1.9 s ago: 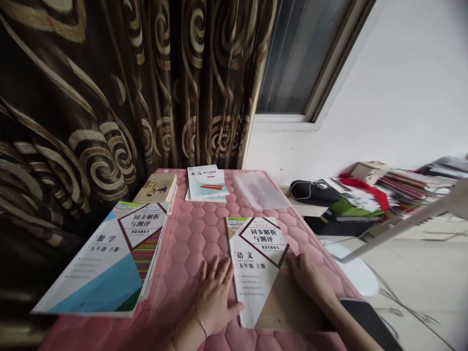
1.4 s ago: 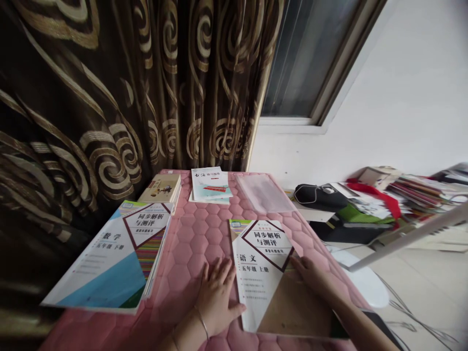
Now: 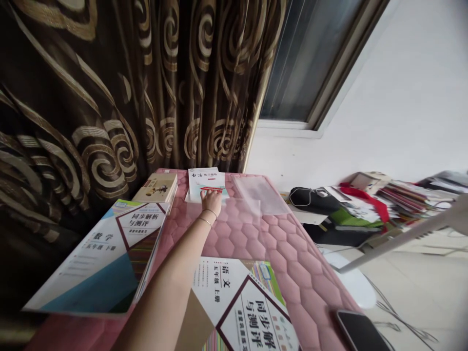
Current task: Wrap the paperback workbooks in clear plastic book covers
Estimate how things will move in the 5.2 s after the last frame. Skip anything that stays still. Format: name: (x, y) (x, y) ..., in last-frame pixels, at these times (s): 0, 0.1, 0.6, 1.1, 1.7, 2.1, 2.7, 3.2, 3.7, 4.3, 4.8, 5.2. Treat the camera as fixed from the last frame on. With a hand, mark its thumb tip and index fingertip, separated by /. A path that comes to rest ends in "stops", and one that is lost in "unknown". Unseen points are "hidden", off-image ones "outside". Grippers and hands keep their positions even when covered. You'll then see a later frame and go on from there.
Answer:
white and brown Chinese workbook: (234, 310) (234, 310) (226, 313) (224, 317) (227, 315) (227, 315) (224, 317) (224, 312) (224, 305) (230, 288) (228, 290) (224, 292)
clear plastic book cover: (228, 232) (228, 233) (221, 238) (217, 240) (222, 240) (221, 236) (221, 236) (221, 236) (221, 236) (224, 228) (223, 229) (221, 231)
left hand: (217, 195)/(221, 199) (217, 198)/(221, 197) (204, 284)/(202, 261) (199, 282)/(196, 260) (201, 291)/(205, 274) outside/(217, 325) (195, 324)/(198, 342) (184, 256)/(182, 255) (185, 238)/(185, 244) (184, 228)/(186, 227) (179, 234)/(181, 231) (179, 241)/(179, 237)

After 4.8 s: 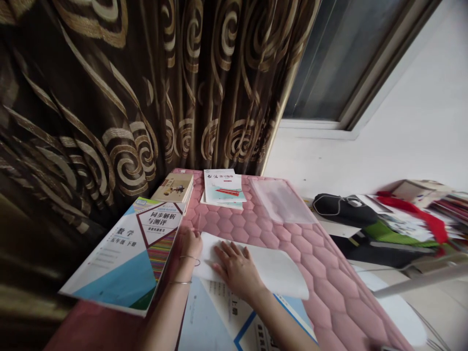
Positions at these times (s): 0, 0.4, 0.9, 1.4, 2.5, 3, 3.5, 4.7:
left hand: (195, 234)/(197, 232) (195, 242)/(194, 237) (194, 243)/(196, 240) (195, 243)/(196, 240) (193, 241)/(197, 240) (194, 243)/(202, 243) unknown
right hand: (215, 263)/(215, 248) (208, 267)/(211, 251) (199, 265)/(201, 247) (199, 260)/(200, 244) (276, 247)/(273, 244) (279, 245)/(277, 246) (279, 245)/(280, 249) (275, 249)/(271, 244)

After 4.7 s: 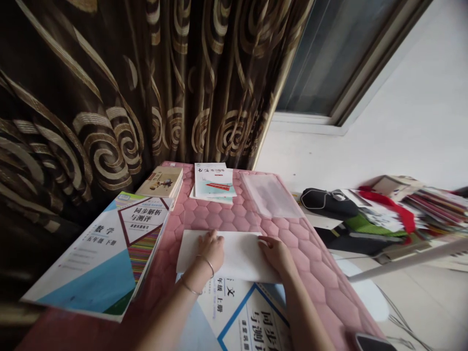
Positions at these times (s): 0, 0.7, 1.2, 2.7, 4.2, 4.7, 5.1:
white and brown Chinese workbook: (234, 291) (234, 291) (232, 288) (233, 281) (230, 279) stops
clear plastic book cover: (228, 231) (227, 231) (227, 228) (228, 222) (229, 219) (233, 206) (234, 214)
left hand: (218, 246)/(224, 245) (218, 243)/(218, 230) (220, 242)/(219, 226) (208, 231)/(210, 230) (186, 229)/(185, 236) (185, 226)/(185, 228) (185, 227)/(186, 230)
right hand: (262, 243)/(258, 238) (262, 243)/(258, 237) (264, 238)/(262, 233) (268, 233)/(266, 239) (270, 236)/(269, 244) (276, 232)/(276, 238) (274, 237)/(275, 246)

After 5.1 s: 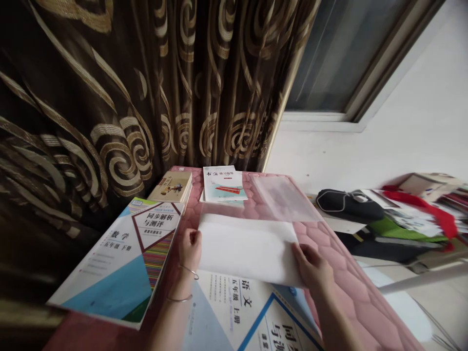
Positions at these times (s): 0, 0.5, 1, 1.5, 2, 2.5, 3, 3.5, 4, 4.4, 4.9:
clear plastic book cover: (247, 218) (244, 229) (242, 231) (242, 229) (240, 229) (240, 229) (244, 226) (250, 216) (242, 230) stops
left hand: (198, 232)/(199, 236) (198, 238)/(196, 248) (198, 237)/(200, 245) (198, 238)/(199, 244) (196, 237)/(197, 242) (197, 236)/(198, 243) (197, 239)/(198, 246) (200, 232)/(199, 235) (197, 234)/(198, 246) stops
right hand: (293, 243)/(294, 253) (287, 245)/(287, 257) (288, 248)/(289, 261) (287, 248)/(287, 259) (287, 247)/(287, 259) (283, 245)/(285, 257) (290, 246)/(290, 253) (297, 244)/(297, 251) (287, 246)/(287, 258) (289, 249)/(293, 263) (289, 246)/(289, 259)

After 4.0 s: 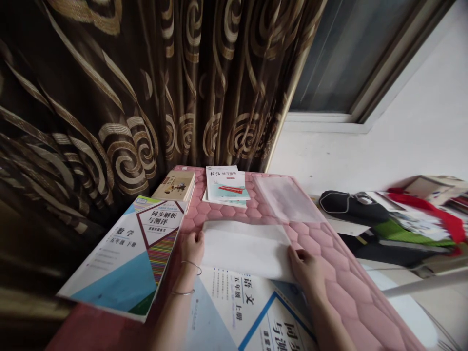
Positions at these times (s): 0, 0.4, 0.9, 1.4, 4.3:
clear plastic book cover: (245, 229) (244, 232) (244, 230) (249, 219) (251, 223)
left hand: (201, 232)/(201, 244) (201, 234)/(202, 247) (199, 233)/(200, 246) (206, 230)/(204, 239) (206, 227)/(200, 228)
right hand: (290, 246)/(289, 257) (291, 248)/(295, 262) (291, 246)/(291, 258) (295, 245)/(292, 252) (299, 247)/(299, 253)

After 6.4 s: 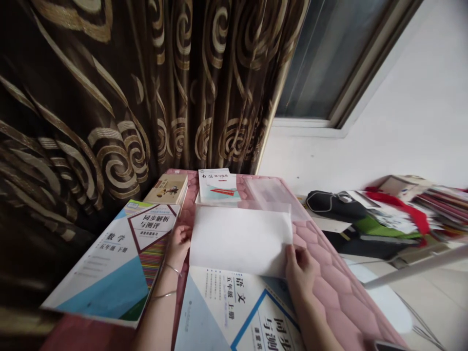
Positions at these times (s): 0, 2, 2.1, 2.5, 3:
clear plastic book cover: (243, 215) (237, 238) stops
left hand: (195, 240)/(191, 230) (197, 237)/(196, 251) (197, 239)/(195, 251) (197, 241)/(196, 249) (197, 238)/(197, 248)
right hand: (289, 244)/(288, 252) (282, 250)/(282, 261) (282, 251)/(282, 262) (279, 251)/(280, 261) (280, 250)/(278, 258)

